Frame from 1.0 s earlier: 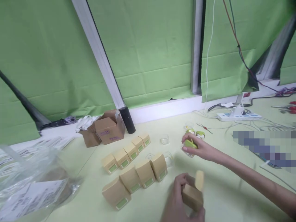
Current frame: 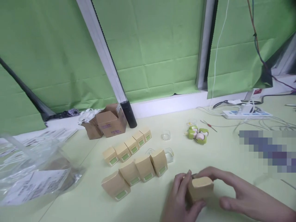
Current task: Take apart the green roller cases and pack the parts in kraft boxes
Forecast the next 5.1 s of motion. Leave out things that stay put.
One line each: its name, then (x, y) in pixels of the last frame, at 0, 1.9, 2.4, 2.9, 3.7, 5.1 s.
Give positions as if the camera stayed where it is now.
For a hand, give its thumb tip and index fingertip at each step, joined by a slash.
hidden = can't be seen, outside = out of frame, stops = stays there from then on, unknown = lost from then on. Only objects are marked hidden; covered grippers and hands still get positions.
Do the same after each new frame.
kraft box with green label: (200, 190) hidden (103, 168) stops
green roller: (201, 138) (201, 138) (201, 138) (202, 143) (201, 184) (203, 190)
clear plastic cover: (169, 155) (169, 156) (182, 170) (197, 187) (198, 194) (197, 198)
right hand: (212, 196)/(197, 178) (177, 164)/(165, 150) (200, 155)/(195, 145) (202, 148)/(200, 141) (206, 193)/(194, 176) (196, 190)/(189, 184)

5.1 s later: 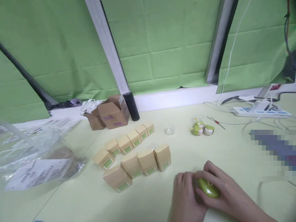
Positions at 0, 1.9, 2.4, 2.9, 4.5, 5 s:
kraft box with green label: (162, 157) hidden (208, 190) (208, 179) (157, 124) (157, 124)
green roller: (208, 188) (208, 164) (208, 175) hidden hidden hidden
clear plastic cover: (202, 196) (201, 171) hidden hidden hidden hidden
clear plastic cover: (153, 147) (153, 147) (153, 147) (153, 147) (153, 147) (174, 164)
right hand: (201, 188)/(194, 182) (202, 175)/(192, 158) (206, 187)/(192, 170) (213, 181)/(202, 163) (157, 144)/(147, 135) (198, 153)/(185, 140)

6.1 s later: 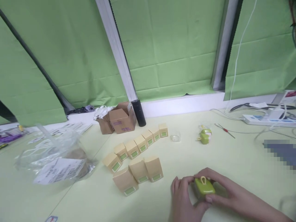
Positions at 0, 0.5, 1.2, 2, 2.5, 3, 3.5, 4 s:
kraft box with green label: (154, 168) (154, 168) (191, 192) (200, 181) (198, 175) (198, 178) (163, 150) (163, 150)
kraft box with green label: (139, 171) (139, 171) (139, 171) (139, 171) (139, 171) (139, 171) (139, 171) (176, 178)
green roller: (204, 186) (193, 170) (204, 165) hidden hidden hidden hidden hidden
clear plastic cover: (201, 194) (190, 177) (206, 175) hidden hidden hidden hidden hidden
left hand: (206, 205)/(195, 182) (179, 199)/(171, 183) (191, 194)/(188, 179) (199, 187)/(194, 171) (199, 189)/(187, 170) (199, 189)/(183, 168) (135, 165)/(129, 155) (174, 180)/(177, 173)
right hand: (206, 195)/(196, 182) (192, 181)/(182, 162) (201, 157)/(191, 165) (204, 165)/(192, 164) (197, 170)/(189, 160) (194, 166)/(188, 163) (161, 140)/(161, 136) (201, 144)/(200, 138)

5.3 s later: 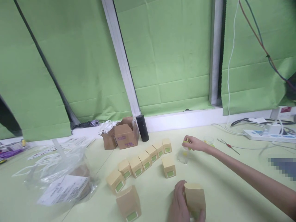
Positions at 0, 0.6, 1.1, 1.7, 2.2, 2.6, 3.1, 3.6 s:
kraft box with green label: (195, 200) (197, 202) (197, 202) (197, 202) (201, 210) outside (209, 211) (206, 208)
green roller: (187, 144) (192, 150) (192, 153) (189, 160) (199, 183) (206, 197) hidden hidden
clear plastic cover: (183, 157) (188, 161) (191, 163) (189, 166) (196, 193) hidden hidden hidden
left hand: (198, 218)/(183, 184) (199, 219)/(186, 185) (200, 219)/(186, 185) (200, 218)/(186, 185) outside/(189, 193) (201, 212)/(193, 190) outside/(202, 196) outside/(193, 195)
right hand: (182, 145)/(182, 145) (186, 152)/(190, 152) (190, 155)/(187, 150) (184, 162)/(186, 157) (197, 192)/(189, 174) (202, 209)/(193, 197) (218, 198)/(202, 183) (201, 190)/(198, 196)

